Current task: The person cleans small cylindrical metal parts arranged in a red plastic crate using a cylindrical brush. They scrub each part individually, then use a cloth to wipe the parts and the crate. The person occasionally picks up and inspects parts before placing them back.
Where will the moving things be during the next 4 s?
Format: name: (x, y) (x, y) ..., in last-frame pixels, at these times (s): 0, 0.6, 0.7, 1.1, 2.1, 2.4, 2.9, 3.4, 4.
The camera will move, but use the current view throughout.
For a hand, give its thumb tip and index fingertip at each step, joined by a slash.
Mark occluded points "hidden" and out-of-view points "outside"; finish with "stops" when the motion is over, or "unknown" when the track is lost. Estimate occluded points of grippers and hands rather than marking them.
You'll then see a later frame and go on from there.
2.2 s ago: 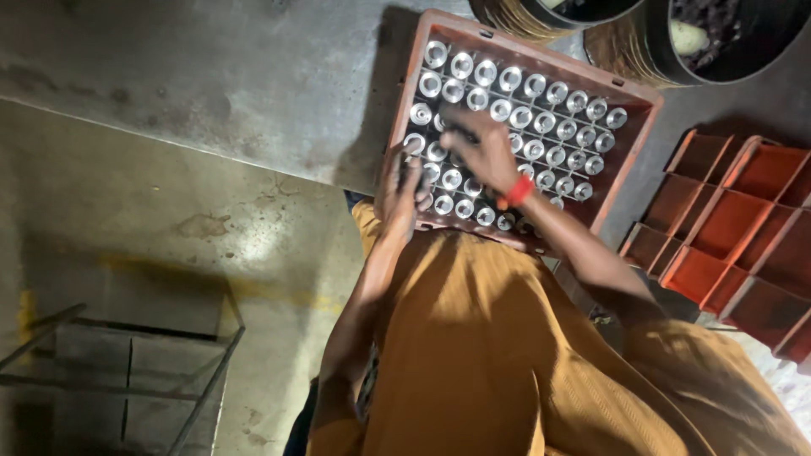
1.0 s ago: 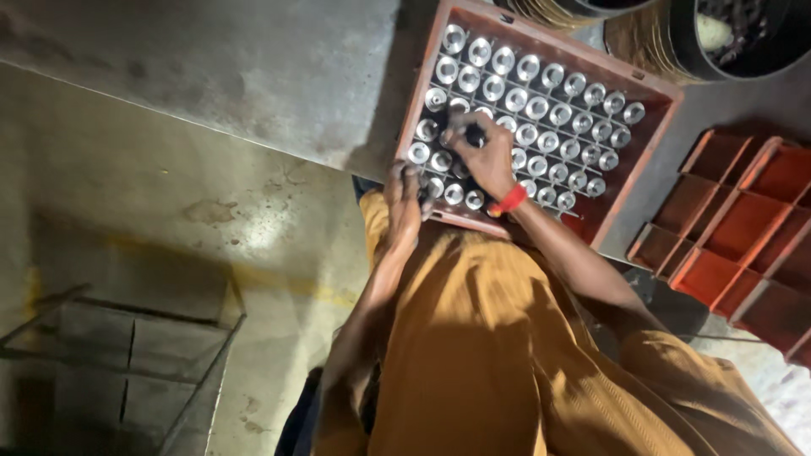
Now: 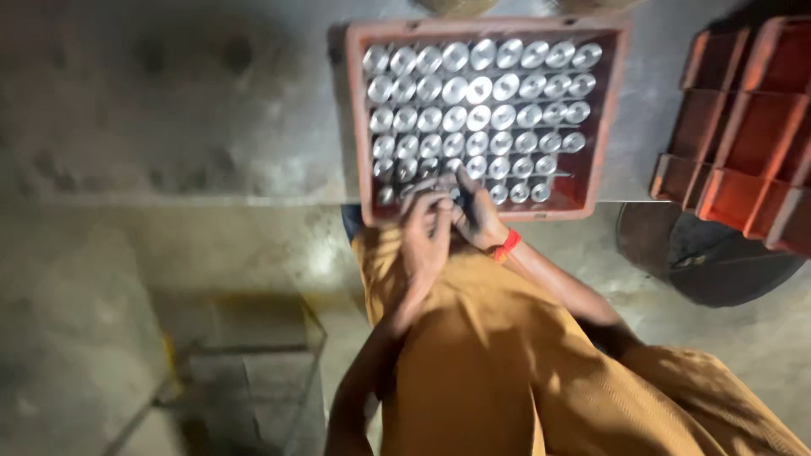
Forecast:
red plastic crate of metal parts: (482, 120) (464, 123) (466, 127) (469, 127) (462, 124) (457, 115) (465, 126) (465, 126) (455, 128)
cream cylindrical brush tool: outside outside outside outside outside (581, 141) (543, 192) (529, 203) (605, 165)
handful of small black pieces: (454, 196) (675, 62) outside outside hidden hidden hidden hidden hidden
left hand: (442, 205)/(444, 199) (373, 93)/(355, 103) (376, 89)/(356, 96) (389, 95)/(367, 98) (364, 90)/(351, 107) (360, 89)/(347, 110) (425, 151)/(416, 138) (501, 177)/(506, 197) (360, 121)/(325, 119)
right hand: (465, 169)/(441, 178) (732, 74)/(703, 37) outside outside outside (639, 133)/(602, 109) (547, 198)/(550, 170) (521, 232)/(553, 190) (605, 161)/(647, 130)

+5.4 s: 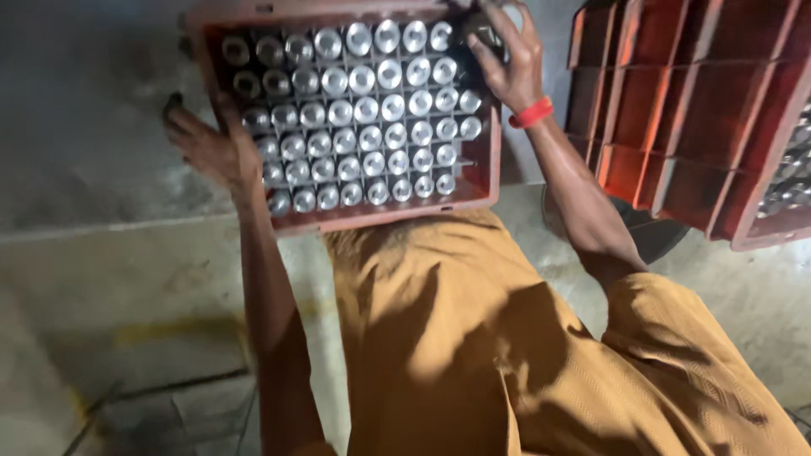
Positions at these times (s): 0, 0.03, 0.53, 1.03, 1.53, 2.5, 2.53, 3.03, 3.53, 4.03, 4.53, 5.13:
red plastic crate of metal parts: (352, 117) (352, 114) (365, 114) (367, 112) (370, 125) (364, 110) (365, 111) (364, 112) (369, 126) (378, 120) (384, 121) (387, 118)
cream cylindrical brush tool: (483, 34) (490, 22) (429, 40) (483, 64) (495, 89) (445, 166) (457, 163) (438, 194) (446, 172) (439, 193) (423, 169) (432, 131)
left hand: (223, 93)/(171, 96) (225, 93)/(175, 95) (233, 92)/(175, 94) (234, 91)/(171, 93) (226, 93)/(157, 90) (226, 97)/(159, 91) (227, 98)/(161, 91) (229, 100)/(163, 95) (231, 100)/(169, 94) (244, 92)/(187, 98) (264, 92)/(252, 111) (263, 90)/(251, 108)
right hand: (490, 35)/(511, 2) (484, 37)/(502, 3) (421, 47)/(427, 20) (483, 55)/(504, 23) (471, 98)/(482, 80) (446, 184)/(447, 166) (446, 183)/(447, 164) (442, 215)/(427, 200) (444, 190)/(451, 174) (426, 202)/(432, 188) (403, 185)/(406, 171) (428, 138)/(439, 107)

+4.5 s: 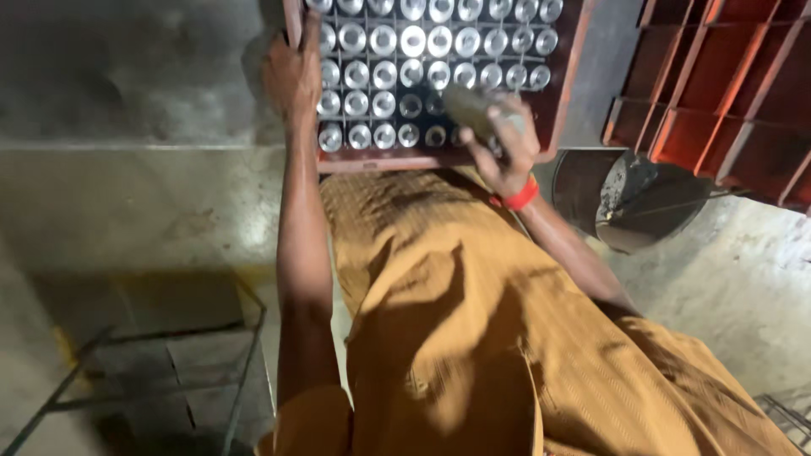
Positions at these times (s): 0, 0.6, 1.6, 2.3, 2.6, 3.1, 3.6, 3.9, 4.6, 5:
red plastic crate of metal parts: (437, 63) (443, 59) (445, 41) (441, 43) (444, 36) (448, 30) (452, 38) stops
cream cylindrical brush tool: (482, 114) (500, 72) outside outside outside outside (428, 8) (442, 30) (451, 71) (439, 106)
left hand: (316, 12)/(294, 37) (317, 10)/(294, 34) (307, 3)/(246, 12) (306, 7)/(252, 12) (307, 3)/(252, 7) outside/(263, 2) outside/(299, 19) outside/(298, 16) outside/(305, 15) outside/(294, 3)
right hand: (456, 131)/(464, 115) (492, 80)/(514, 45) outside outside outside outside (415, 35)/(417, 3) (441, 41)/outside (429, 93)/(448, 59) (435, 120)/(441, 95)

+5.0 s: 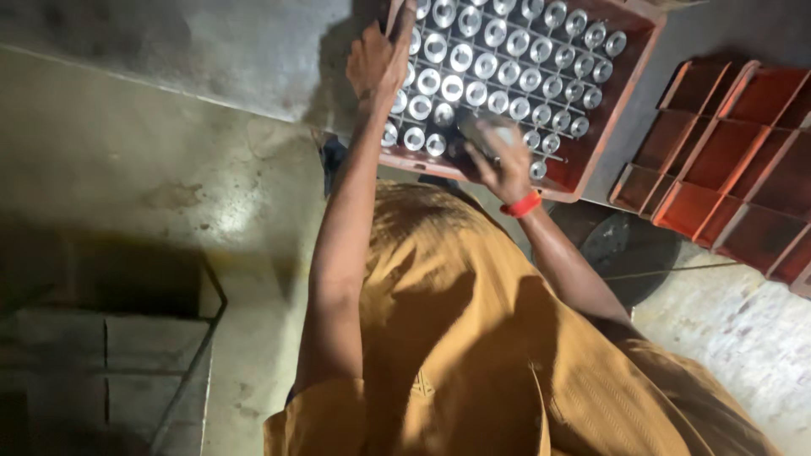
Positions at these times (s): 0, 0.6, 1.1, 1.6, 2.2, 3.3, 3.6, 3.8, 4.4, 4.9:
cream cylindrical brush tool: (488, 133) (448, 149) (468, 127) (455, 139) (452, 100) (498, 17) outside outside outside outside
left hand: (417, 2)/(375, 11) (418, 6)/(377, 13) (415, 10)/(382, 26) (376, 86)/(349, 77) (376, 89)/(348, 82) (377, 96)/(330, 70) (377, 96)/(329, 70) (381, 101)/(329, 70) stops
right hand: (479, 145)/(494, 124) (445, 169)/(445, 147) (461, 145)/(475, 120) (446, 152)/(443, 134) (421, 124)/(427, 102) (475, 45)/(509, 11) (487, 27)/outside (463, 9)/outside outside outside

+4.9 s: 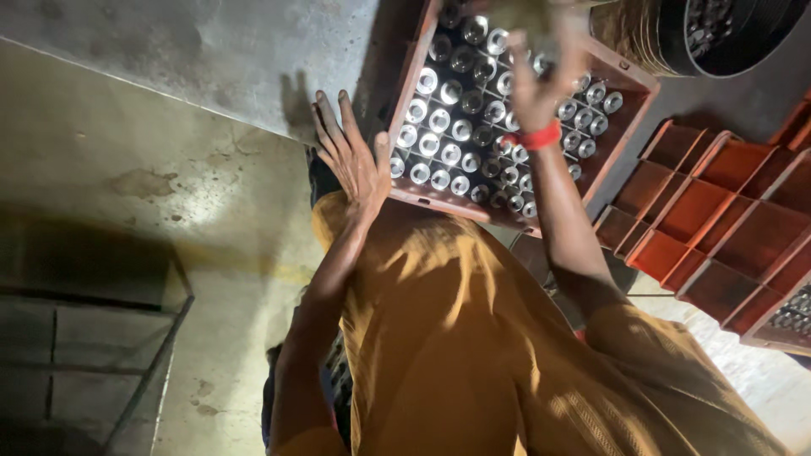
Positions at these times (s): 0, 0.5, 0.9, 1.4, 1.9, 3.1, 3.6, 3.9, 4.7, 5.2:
cream cylindrical brush tool: (522, 15) (489, 45) (527, 149) (569, 219) (606, 192) hidden hidden hidden (709, 48) (709, 48)
small metal cylinder: hidden hidden (456, 62) (456, 62) (456, 62) (456, 62) (456, 62) (456, 62) (451, 60) (478, 76)
left hand: (385, 130)/(342, 93) (375, 130)/(332, 93) (316, 156)/(283, 126) (330, 222)/(322, 228) (381, 262)/(373, 265) (276, 125)/(259, 111) (435, 24)/outside (446, 21)/outside (423, 63)/(430, 38) (428, 53)/(424, 34)
right hand: (517, 27)/outside (467, 58)/(494, 25) (511, 151)/(547, 125) (552, 222)/(582, 208) (569, 189)/(599, 170) unknown

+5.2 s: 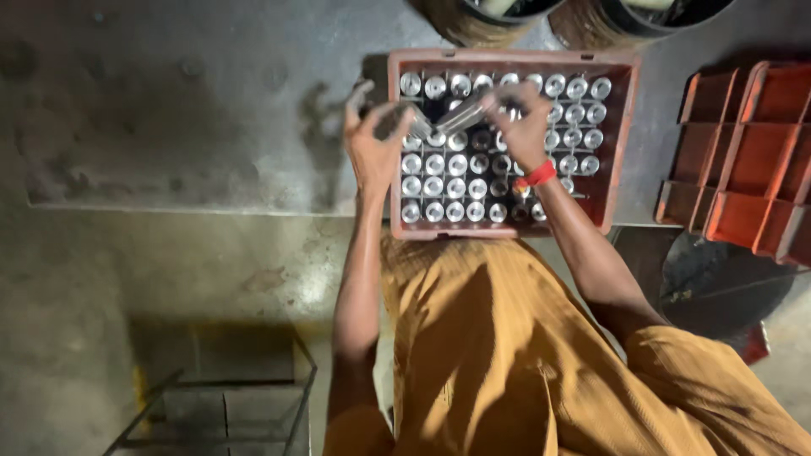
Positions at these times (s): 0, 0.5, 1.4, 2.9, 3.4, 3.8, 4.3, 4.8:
small metal cylinder: (464, 115) (441, 113) stops
small metal cylinder: hidden hidden (418, 168) (414, 140) stops
small metal cylinder: (436, 138) (436, 138) (489, 150) (439, 139) stops
small metal cylinder: (411, 186) hidden hidden hidden (417, 185) (418, 203) (415, 188) (415, 188)
small metal cylinder: (433, 186) (433, 186) (433, 186) (433, 186) (436, 186) (472, 193) (436, 187) (436, 187)
small metal cylinder: (433, 212) (433, 212) (433, 212) (433, 212) (433, 212) (433, 212) (435, 215) (455, 215)
left hand: (412, 116)/(407, 103) (413, 151)/(424, 120) (395, 144)/(400, 129) (420, 195)/(416, 168) (419, 190)/(407, 176) (419, 194)/(404, 177) (413, 229)/(427, 211) (418, 221)/(407, 215)
right hand: (467, 109)/(468, 100) (455, 145)/(453, 118) (496, 130)/(493, 117) (451, 194)/(453, 167) (433, 199)/(439, 190) (473, 180)/(476, 166) (451, 219)/(449, 202) (467, 208)/(469, 187)

